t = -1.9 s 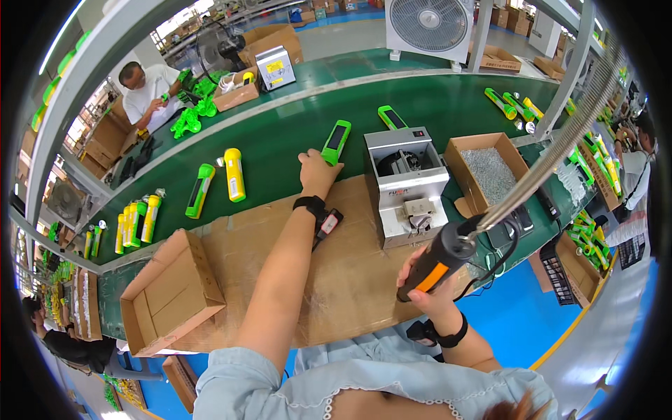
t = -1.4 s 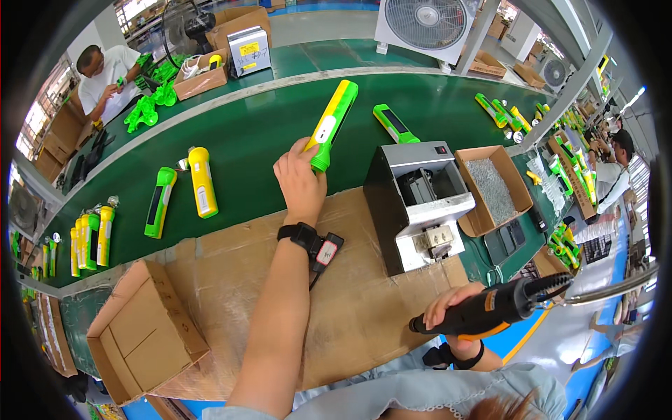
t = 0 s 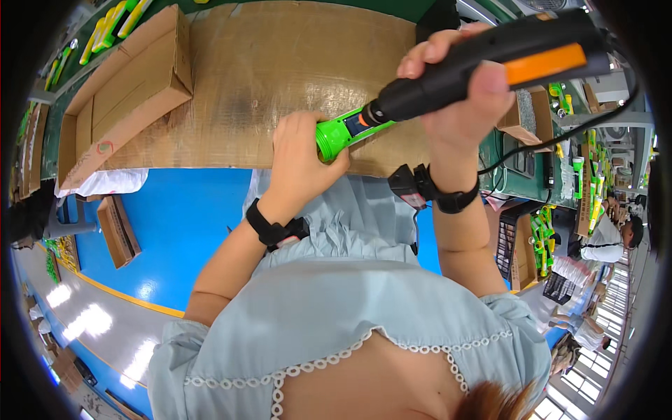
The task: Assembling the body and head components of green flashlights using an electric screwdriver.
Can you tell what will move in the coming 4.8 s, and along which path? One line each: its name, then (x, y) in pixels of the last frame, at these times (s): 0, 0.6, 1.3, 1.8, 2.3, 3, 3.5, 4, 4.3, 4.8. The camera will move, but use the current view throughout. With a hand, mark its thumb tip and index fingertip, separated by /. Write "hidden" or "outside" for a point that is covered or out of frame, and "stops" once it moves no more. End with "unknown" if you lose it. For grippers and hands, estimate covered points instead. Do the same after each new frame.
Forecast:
black and orange electric screwdriver: (488, 65) (439, 52) (541, 155) (527, 150) (529, 146) (518, 151) (539, 142) (528, 142) (517, 131) (394, 80)
green and yellow flashlight: (355, 126) (356, 132) (375, 140) (375, 138) (393, 134) (407, 135) (407, 141) (408, 145) (415, 129) (414, 91)
left hand: (340, 148)/(327, 122) (353, 149)/(343, 121) (352, 169)/(349, 134) (331, 162)/(342, 131) (384, 153)/(383, 129) (383, 148)/(377, 125) (383, 157)/(379, 131) (358, 159)/(361, 134) (342, 142)/(335, 123) (341, 89)/(322, 75)
right hand: (513, 84)/(468, 28) (405, 59)/(398, 34) (609, 234)/(586, 110) (524, 168)/(515, 120) (507, 164)/(506, 115) (491, 164)/(499, 123) (514, 149)/(528, 103) (498, 141)/(522, 111) (473, 141)/(520, 120) (521, 182)/(534, 183)

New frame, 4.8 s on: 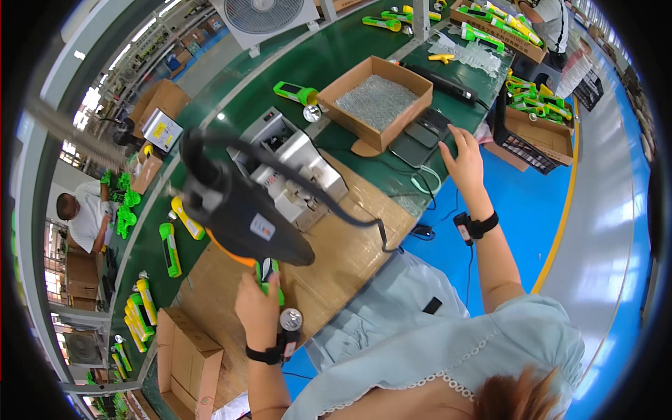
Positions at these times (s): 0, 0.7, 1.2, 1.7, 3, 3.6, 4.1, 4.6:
black and orange electric screwdriver: (247, 218) (247, 218) (247, 218) (247, 218) (247, 218) (353, 142) (327, 80) (348, 115)
green and yellow flashlight: (269, 279) (244, 132) (249, 120) stops
green and yellow flashlight: (188, 217) (188, 217) (186, 215) (176, 230) (275, 298) (265, 309) (254, 316) (295, 311)
green and yellow flashlight: (170, 250) (170, 250) (167, 225) (161, 243) (223, 311) stops
left hand: (272, 279)/(257, 282) (233, 160)/(233, 161) (197, 217)/(174, 223) (180, 249)/(173, 254) (285, 321)/(262, 306) (275, 324)/(263, 320) (267, 335)/(257, 306) (331, 306)/(304, 286)
right hand: (444, 144)/(451, 128) (440, 137)/(449, 117) (445, 141)/(457, 123) (441, 139)/(457, 121) (355, 266)/(354, 195) (280, 201)/(281, 169) (267, 104)/(273, 100) (277, 159)/(276, 144)

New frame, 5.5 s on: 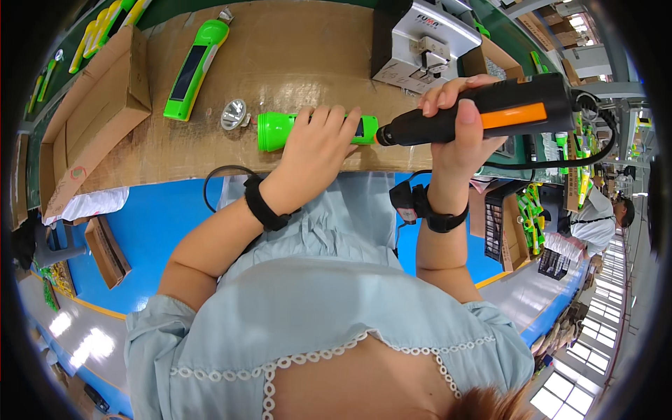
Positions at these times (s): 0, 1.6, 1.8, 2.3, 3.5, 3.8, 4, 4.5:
black and orange electric screwdriver: (478, 113) (566, 87) (523, 46) (516, 81) (461, 45) (462, 56) (461, 48) (544, 44)
green and yellow flashlight: (317, 130) (320, 120) (323, 119) (324, 126) (318, 118) (327, 122) (326, 118) (319, 118)
left hand: (350, 147)/(359, 110) (304, 141)/(302, 107) (300, 139)/(300, 105) (298, 143)/(299, 109) (297, 140)/(297, 105) (311, 143)/(306, 104) (307, 138)/(304, 103) (295, 140)/(292, 104)
right hand: (455, 96)/(474, 79) (569, 60)/(571, 58) (528, 13)/(535, 25) (513, 51)/(516, 48) (425, 31)/(436, 27) (429, 48)/(442, 38) (436, 38)/(448, 30) (525, 12)/(530, 22)

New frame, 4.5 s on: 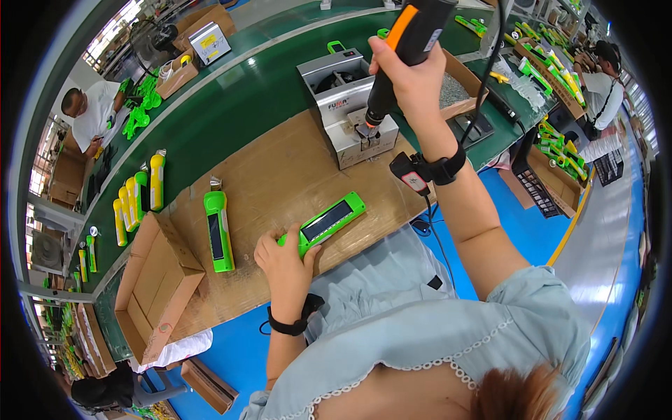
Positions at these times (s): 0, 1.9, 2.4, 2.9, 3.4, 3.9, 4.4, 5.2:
black and orange electric screwdriver: (407, 50) (312, 158) (423, 62) (397, 74) (329, 134) (319, 137) (292, 143) (293, 146)
green and yellow flashlight: (321, 225) (318, 225) (332, 213) (333, 214) (332, 216) (331, 216) (328, 216) (333, 209)
left hand: (315, 248)/(297, 227) (325, 233)/(307, 212) (312, 243)/(305, 214) (316, 243)/(305, 215) (318, 240)/(306, 211) (319, 239)/(305, 210) (316, 237)/(305, 209) (322, 229)/(308, 202)
right hand: (374, 42)/(387, 42) (277, 216)/(282, 157) (384, 53)/(402, 43) (361, 70)/(371, 59) (295, 158)/(295, 129) (290, 155)/(290, 130) (269, 178)/(267, 154) (275, 169)/(273, 144)

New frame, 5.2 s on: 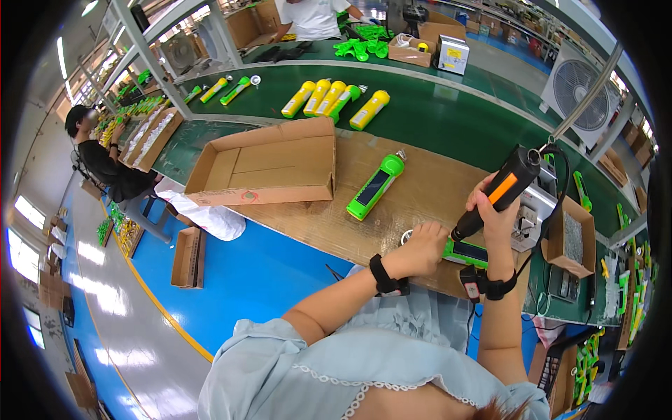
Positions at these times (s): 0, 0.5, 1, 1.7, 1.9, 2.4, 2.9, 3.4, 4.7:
black and orange electric screwdriver: (497, 193) (550, 286) (538, 284) (526, 278) (548, 273) (583, 213) (574, 234) (553, 250) (577, 207)
green and yellow flashlight: (462, 252) (424, 245) (485, 160) (506, 155) stops
green and yellow flashlight: (375, 187) (375, 187) (375, 187) (374, 179) (362, 196) (414, 249) (454, 244) stops
left hand: (436, 257)/(448, 232) (403, 273)/(400, 242) (464, 178)/(457, 159) (410, 189)/(400, 170) (367, 227)/(372, 204) (408, 266)/(416, 237) (449, 254)/(443, 236) stops
right hand: (474, 194)/(486, 179) (542, 300)/(554, 265) (508, 283)/(528, 266) (498, 282)/(528, 263) (524, 273)/(543, 256) (578, 191)/(585, 196) (561, 219)/(566, 216) (527, 241)/(542, 229) (573, 184)/(574, 187)

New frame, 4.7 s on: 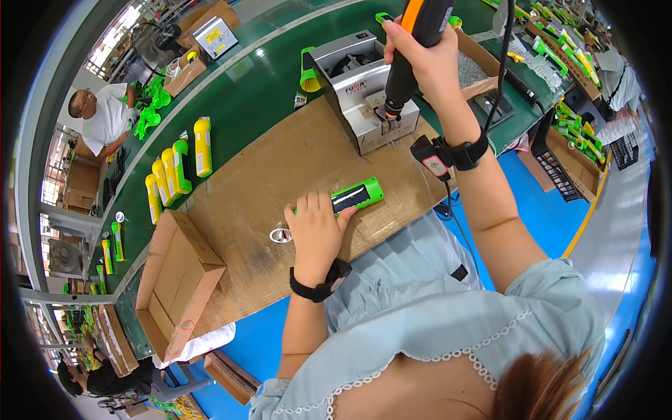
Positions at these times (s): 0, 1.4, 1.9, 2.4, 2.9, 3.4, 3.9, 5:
black and orange electric screwdriver: (417, 44) (419, 106) (421, 102) (431, 105) (436, 120) (443, 123) (454, 124) (430, 35)
left hand: (350, 210)/(328, 199) (353, 214)/(328, 198) (352, 213)/(328, 198) (375, 205)/(360, 183) (377, 201)/(356, 191) (378, 199)/(356, 189) (374, 186)/(369, 173) (369, 172)/(347, 159)
right hand: (385, 29)/(393, 29) (381, 120)/(383, 89) (385, 108)/(385, 81) (397, 98)/(410, 81) (416, 105)/(428, 91) (418, 110)/(431, 94) (458, 119)/(455, 89) (389, 27)/(402, 28)

